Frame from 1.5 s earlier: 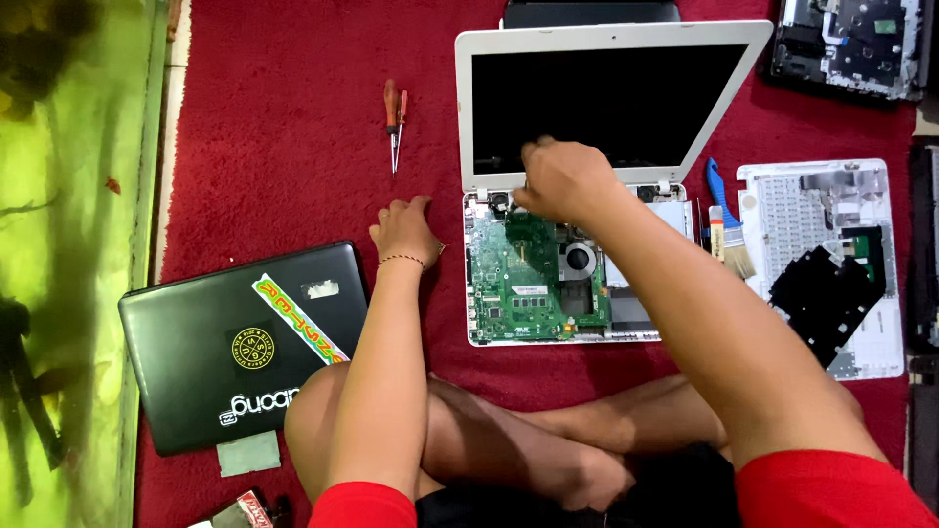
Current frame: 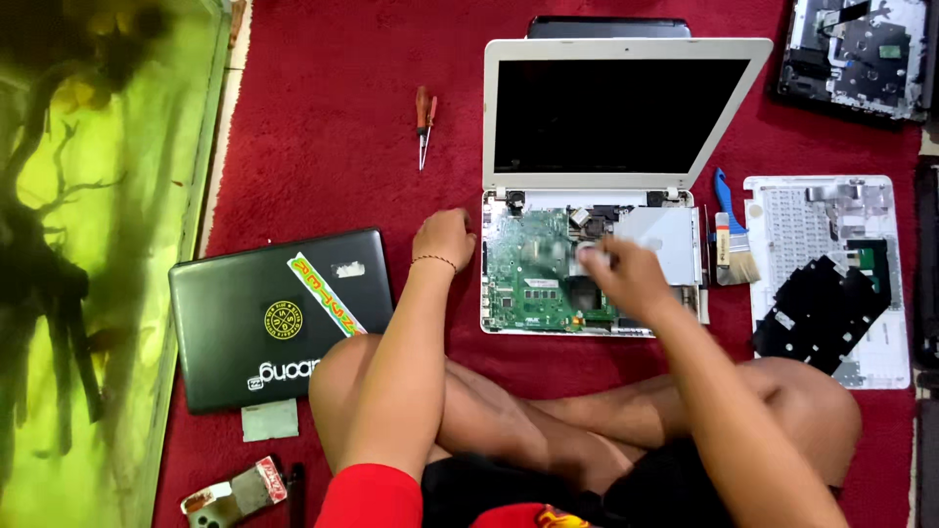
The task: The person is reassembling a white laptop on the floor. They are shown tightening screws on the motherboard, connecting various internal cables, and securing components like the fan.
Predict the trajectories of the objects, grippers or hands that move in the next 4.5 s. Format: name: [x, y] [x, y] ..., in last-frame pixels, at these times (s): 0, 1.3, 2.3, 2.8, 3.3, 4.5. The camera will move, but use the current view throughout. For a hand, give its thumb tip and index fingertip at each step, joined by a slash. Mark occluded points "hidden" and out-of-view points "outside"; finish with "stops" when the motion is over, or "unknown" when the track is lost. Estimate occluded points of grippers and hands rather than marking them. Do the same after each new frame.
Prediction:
black and silver precision screwdriver: [591, 257] [579, 370] stops
left hand: [470, 238]/[467, 227] [537, 291]/[524, 259] [550, 270]/[559, 240] stops
right hand: [584, 260]/[591, 264] [581, 292]/[589, 265] [580, 243]/[586, 226] [578, 245]/[585, 228] stops

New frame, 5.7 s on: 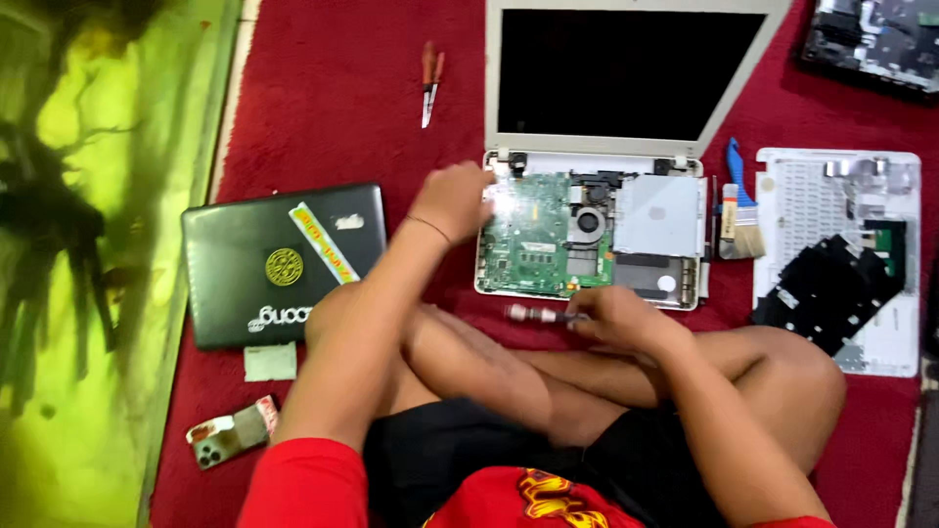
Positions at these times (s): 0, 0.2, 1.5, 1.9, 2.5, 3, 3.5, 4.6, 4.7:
black and silver precision screwdriver: [547, 314] [549, 252] [639, 215] [636, 211] [623, 230] [617, 225] [617, 228] [632, 189] [627, 188]
left hand: [492, 206]/[494, 189] [448, 238]/[449, 233] [462, 232]/[462, 227] [523, 220]/[531, 215] [543, 228]/[550, 217] [545, 224]/[549, 212] [546, 228]/[551, 214] [566, 233]/[577, 196] [567, 235]/[577, 197]
right hand: [577, 324]/[572, 316] [564, 263]/[555, 252] [648, 226]/[663, 221] [646, 225]/[652, 218] [628, 227]/[645, 225] [637, 220]/[653, 221] [630, 224]/[647, 224] [635, 190]/[647, 181] [628, 190]/[641, 181]

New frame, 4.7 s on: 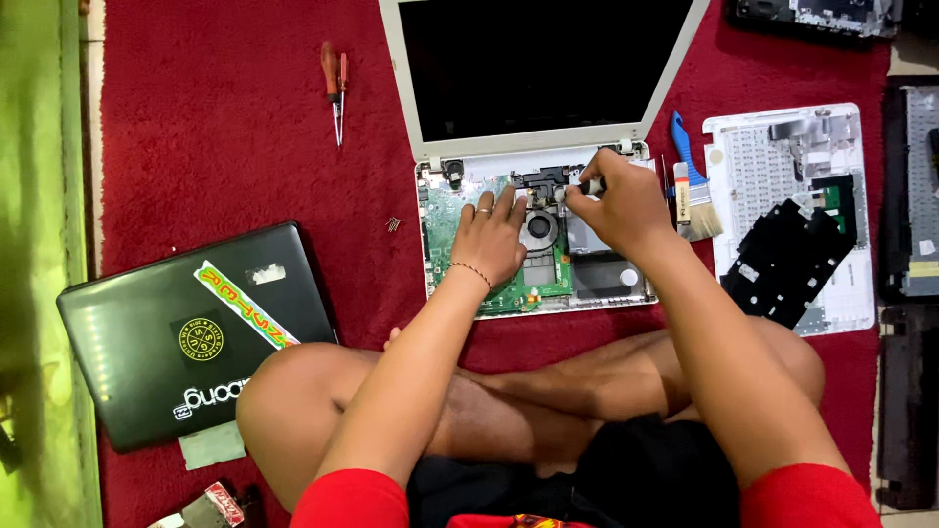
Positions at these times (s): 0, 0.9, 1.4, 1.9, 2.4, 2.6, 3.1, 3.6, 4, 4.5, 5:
black and silver precision screwdriver: [574, 191] [552, 192] [538, 190] [533, 183] [533, 183] [533, 191] [532, 194] [531, 187] [533, 193] [563, 200] [599, 240]
left hand: [518, 245]/[522, 201] [517, 244]/[522, 201] [516, 243]/[523, 200] [543, 193]/[528, 134] [543, 201]/[528, 132] [548, 208]/[536, 137] [553, 194]/[533, 127] [549, 197]/[542, 140] [514, 225]/[518, 175] [364, 241]/[364, 229] [377, 253]/[375, 247]
right hand: [576, 191]/[588, 180] [551, 204]/[559, 182] [546, 186]/[572, 174] [547, 179]/[558, 172] [542, 189]/[550, 169] [551, 181]/[555, 179] [550, 181]/[565, 171] [546, 183]/[558, 161] [550, 199]/[545, 172] [561, 205]/[583, 192] [595, 238]/[614, 241]

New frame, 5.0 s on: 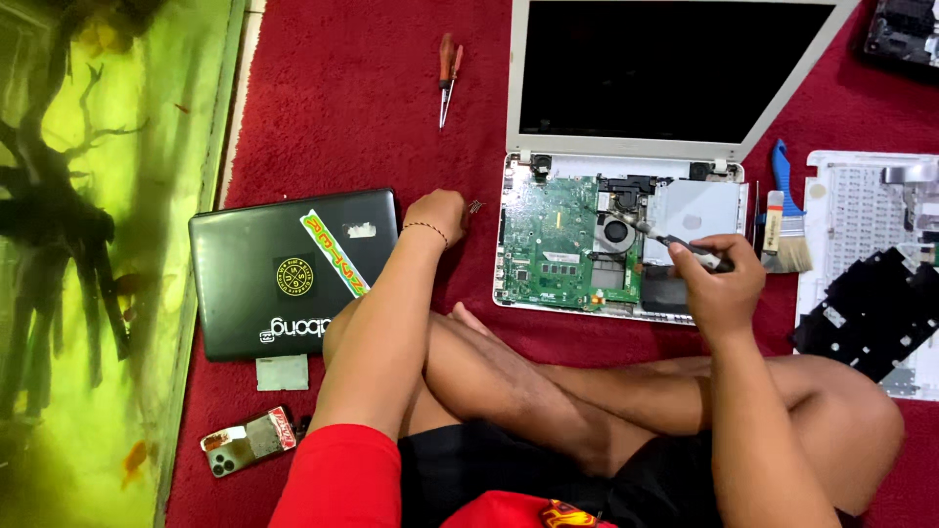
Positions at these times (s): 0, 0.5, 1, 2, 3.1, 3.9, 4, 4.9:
black and silver precision screwdriver: [679, 246] [679, 246] [690, 241] [677, 251] [688, 259] [720, 206] stops
tiny screw: hidden hidden hidden [597, 222] [603, 244] hidden hidden hidden
left hand: [457, 226]/[456, 222] [468, 232]/[460, 222] [515, 210]/[511, 200] [593, 227]/[591, 213] [600, 252]/[604, 235] [595, 288]/[612, 247] [596, 283]/[612, 246] [615, 276]/[625, 234]
right hand: [676, 243]/[695, 250] [671, 247]/[690, 246] [691, 237]/[707, 236] [687, 250]/[709, 249] [692, 258]/[711, 252] [741, 210]/[751, 215] [729, 217]/[742, 219] [743, 216]/[751, 224]

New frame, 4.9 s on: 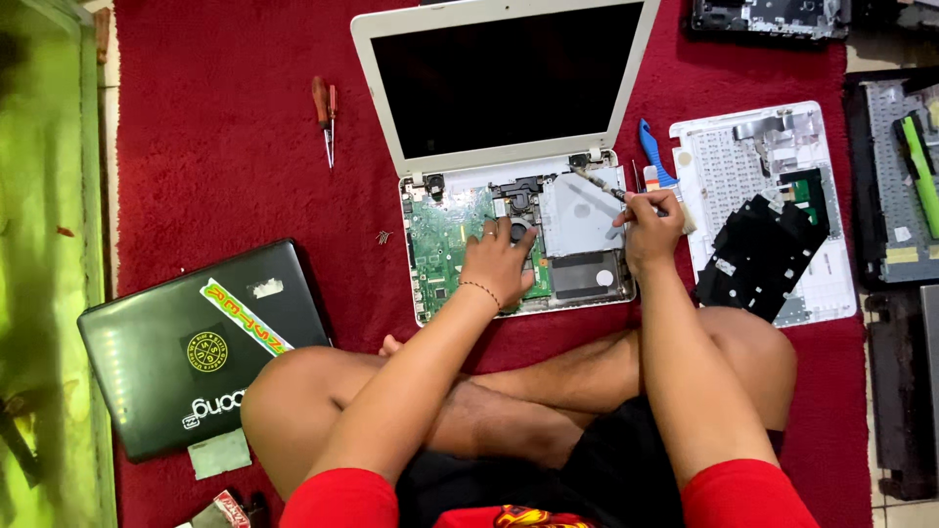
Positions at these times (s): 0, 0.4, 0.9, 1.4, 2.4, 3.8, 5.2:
black and silver precision screwdriver: [612, 192] [609, 194] [600, 196] [576, 212] [572, 212] [540, 196] [541, 203]
left hand: [532, 274]/[533, 233] [527, 276]/[532, 232] [531, 281]/[526, 231] [531, 274]/[525, 230] [531, 277]/[526, 229] [547, 210]/[542, 155] [556, 216]/[542, 152]
right hand: [630, 194]/[638, 199] [625, 194]/[634, 200] [610, 198]/[621, 194] [578, 217]/[589, 207] [572, 213]/[581, 205] [546, 198]/[563, 177] [550, 196]/[569, 188]

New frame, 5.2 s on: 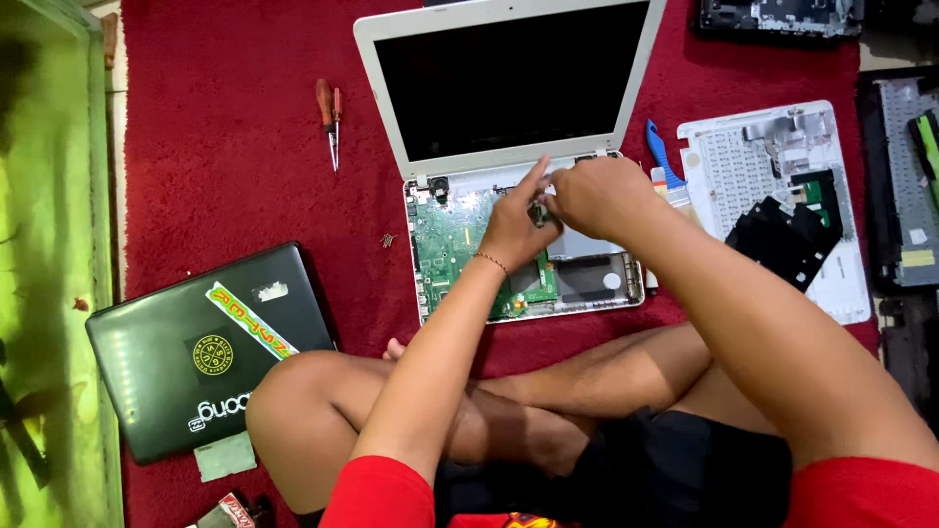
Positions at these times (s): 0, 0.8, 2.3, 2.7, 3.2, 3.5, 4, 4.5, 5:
black and silver precision screwdriver: [544, 205] [556, 211] [592, 262] [598, 259] [593, 262] [572, 257] [543, 253] [530, 253] [507, 261]
left hand: [560, 219]/[546, 154] [381, 268]/[378, 260] [495, 268]/[495, 253] [495, 265]/[494, 253] [495, 271]/[497, 257] [490, 266]/[493, 236] [491, 284]/[499, 271] [491, 283]/[504, 270] [501, 280]/[495, 239]
right hand: [554, 199]/[573, 191] [557, 224]/[565, 190] [605, 256]/[620, 252] [606, 252]/[625, 251] [599, 257]/[616, 251] [569, 261]/[582, 248] [541, 258]/[551, 248] [531, 255]/[540, 244] [511, 260]/[523, 242]

